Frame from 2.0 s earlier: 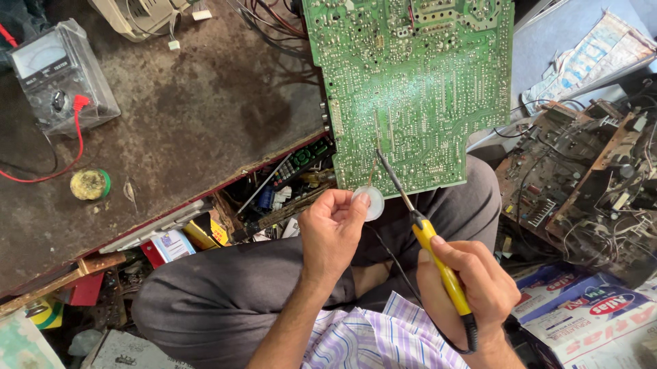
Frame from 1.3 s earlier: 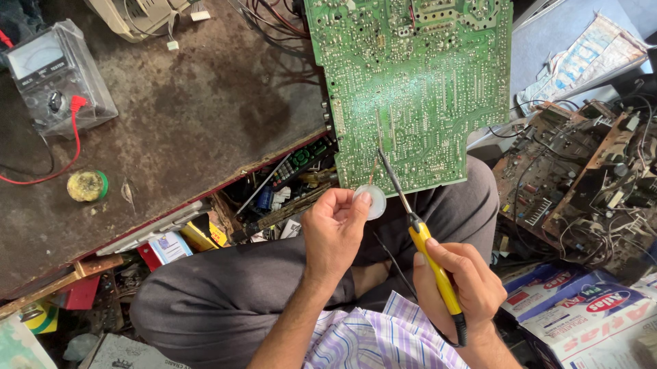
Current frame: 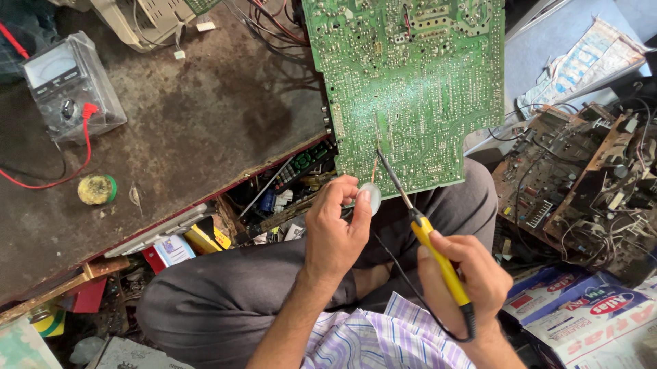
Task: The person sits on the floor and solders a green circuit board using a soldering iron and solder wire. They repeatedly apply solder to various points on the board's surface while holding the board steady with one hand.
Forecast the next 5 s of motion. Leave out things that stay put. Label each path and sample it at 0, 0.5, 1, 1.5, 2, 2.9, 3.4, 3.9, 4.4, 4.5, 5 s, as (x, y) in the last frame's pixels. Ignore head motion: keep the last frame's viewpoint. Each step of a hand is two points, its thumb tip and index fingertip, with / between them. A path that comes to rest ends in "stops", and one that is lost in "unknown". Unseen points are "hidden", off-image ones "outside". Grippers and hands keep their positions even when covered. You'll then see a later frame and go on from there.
yellow soldering iron: (424, 231) (433, 270) (460, 250) (477, 238) (449, 236) (461, 237) (286, 261) (435, 240) (455, 237) (455, 239) (442, 244)
small white spool of solder wire: (371, 199) (241, 241) (112, 282) (378, 207) (379, 202) (330, 219) (283, 321) (303, 262) (346, 209) (351, 206) (353, 200)
left hand: (363, 193)/(352, 190) (147, 264)/(147, 257) (108, 279)/(98, 259) (376, 185)/(378, 188) (378, 179)/(378, 183) (319, 200)/(326, 200) (273, 304)/(285, 299) (294, 240)/(301, 238) (360, 191)/(353, 192) (364, 191)/(355, 188) (362, 185)/(355, 186)
right hand: (427, 246)/(437, 236) (448, 286)/(452, 267) (472, 264)/(480, 248) (487, 256)/(498, 240) (456, 250)/(466, 237) (466, 255)/(482, 242) (306, 299)/(310, 269) (433, 271)/(451, 258) (460, 258)/(470, 244) (456, 257)/(470, 244) (447, 255)/(459, 243)

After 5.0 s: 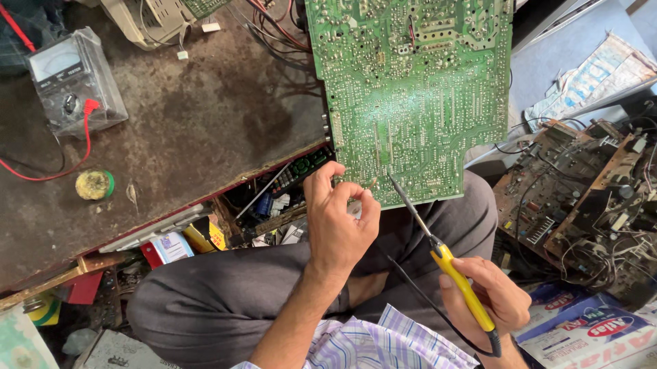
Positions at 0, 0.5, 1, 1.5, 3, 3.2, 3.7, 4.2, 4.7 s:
yellow soldering iron: (443, 257) (436, 256) (441, 249) (453, 245) (434, 237) (434, 237) (434, 233) stops
small white spool of solder wire: (355, 208) (353, 207) (354, 205) (373, 208) (374, 206) (373, 206) (373, 206) stops
right hand: (448, 269)/(461, 257) (442, 266)/(454, 256) (446, 260)/(459, 250) (459, 257)/(472, 247) (439, 250)/(450, 238) (439, 249)/(449, 237) (442, 246)/(447, 234) (454, 243)/(459, 228) (450, 243)/(457, 231)

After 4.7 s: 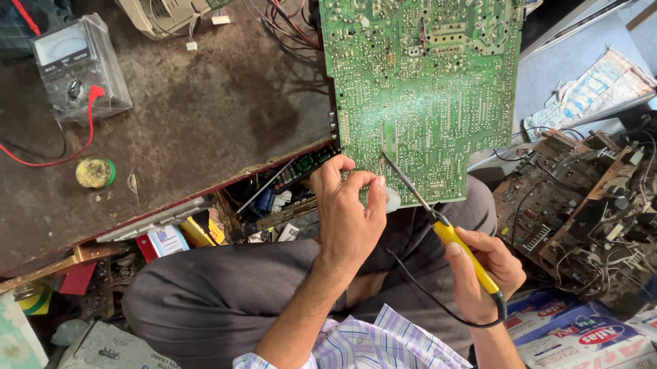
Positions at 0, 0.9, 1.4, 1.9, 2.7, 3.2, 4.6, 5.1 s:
yellow soldering iron: (445, 232) (444, 232) (443, 231) (440, 233) (440, 233) (444, 234) (464, 279) (470, 270)
small white spool of solder wire: (386, 200) (386, 200) (386, 200) (387, 200) (387, 202) (388, 202) (352, 212) (355, 207)
left hand: (383, 181)/(374, 180) (381, 182)/(372, 182) (381, 182)/(373, 182) (383, 182)/(375, 180) (384, 183)/(376, 181) (385, 184)/(376, 183) (335, 196)/(338, 191) (370, 194)/(366, 197)
right hand: (455, 243)/(462, 231) (456, 244)/(462, 231) (456, 243)/(460, 232) (454, 245)/(456, 234) (454, 245)/(455, 236) (460, 246)/(459, 236) (478, 295)/(483, 282) (481, 281)/(491, 274)

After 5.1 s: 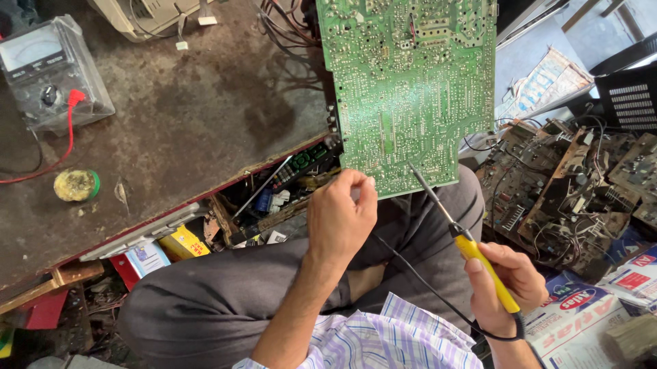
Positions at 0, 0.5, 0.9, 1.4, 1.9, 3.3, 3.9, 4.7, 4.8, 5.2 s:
yellow soldering iron: (466, 247) (441, 238) (438, 234) (434, 232) (438, 229) (437, 226) (434, 227) (435, 225) stops
right hand: (477, 257)/(486, 248) (450, 249)/(460, 236) (446, 241)/(456, 230) (435, 244)/(447, 235) (445, 239)/(453, 228) (440, 237)/(452, 228) (433, 240)/(446, 231) (437, 237)/(450, 227) stops

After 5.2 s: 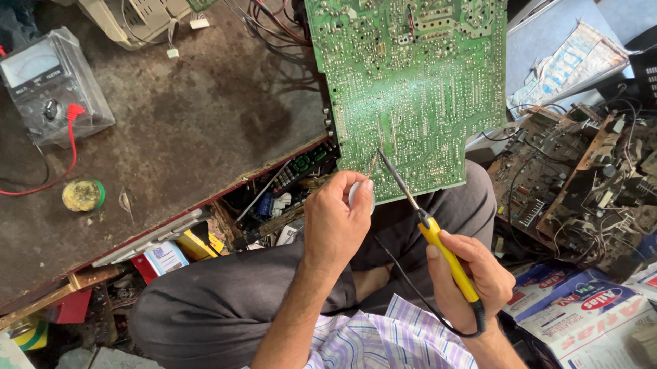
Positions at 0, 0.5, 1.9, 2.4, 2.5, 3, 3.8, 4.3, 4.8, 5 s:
yellow soldering iron: (430, 231) (431, 230) (427, 223) (424, 223) (427, 220) (440, 262) (408, 236) (435, 233) (482, 245) (484, 242)
small white spool of solder wire: (356, 193) (362, 194) (362, 192) (364, 191) (364, 190) (187, 311) (92, 246) (98, 235) (355, 225) (370, 206)
left hand: (368, 182)/(364, 183) (370, 181)/(366, 180) (368, 181)/(363, 177) (369, 179)/(364, 176) (367, 177)/(363, 175) (259, 213)/(261, 213) (76, 238)/(87, 240) (79, 224)/(78, 228) (350, 205)/(354, 206) (365, 185)/(367, 188)
right hand: (436, 244)/(445, 234) (434, 242)/(444, 234) (428, 235)/(439, 228) (426, 236)/(438, 231) (432, 233)/(443, 224) (452, 278)/(461, 263) (419, 249)/(429, 242) (445, 248)/(450, 237) (493, 264)/(505, 256) (493, 257)/(506, 250)

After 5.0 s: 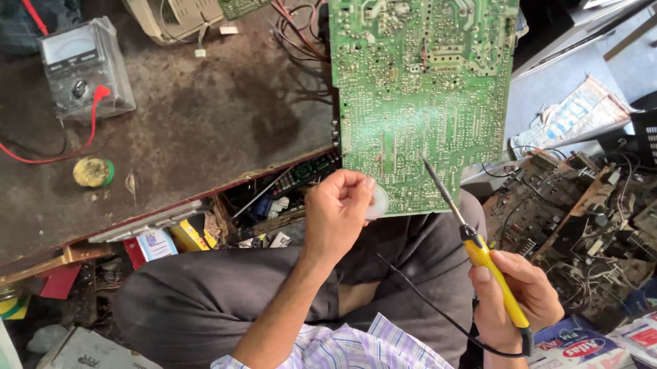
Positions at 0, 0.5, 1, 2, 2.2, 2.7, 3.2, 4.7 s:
yellow soldering iron: (477, 250) (471, 241) (490, 237) (511, 234) (505, 237) (503, 240) (489, 239) (460, 222)
small white spool of solder wire: (375, 202) (377, 196) (347, 202) (386, 194) (383, 196) (384, 197) (388, 202) (387, 203)
left hand: (372, 181)/(373, 185) (369, 176)/(371, 177) (347, 177)/(352, 184) (383, 168)/(378, 177) (381, 169)/(375, 180) (382, 169)/(376, 180) (382, 175)/(376, 186) (384, 178)/(382, 188)
right hand: (484, 266)/(497, 259) (477, 253)/(491, 248) (496, 251)/(511, 247) (528, 242)/(512, 240) (519, 244)/(504, 240) (517, 249)/(502, 241) (503, 252)/(508, 245) (475, 231)/(479, 220)

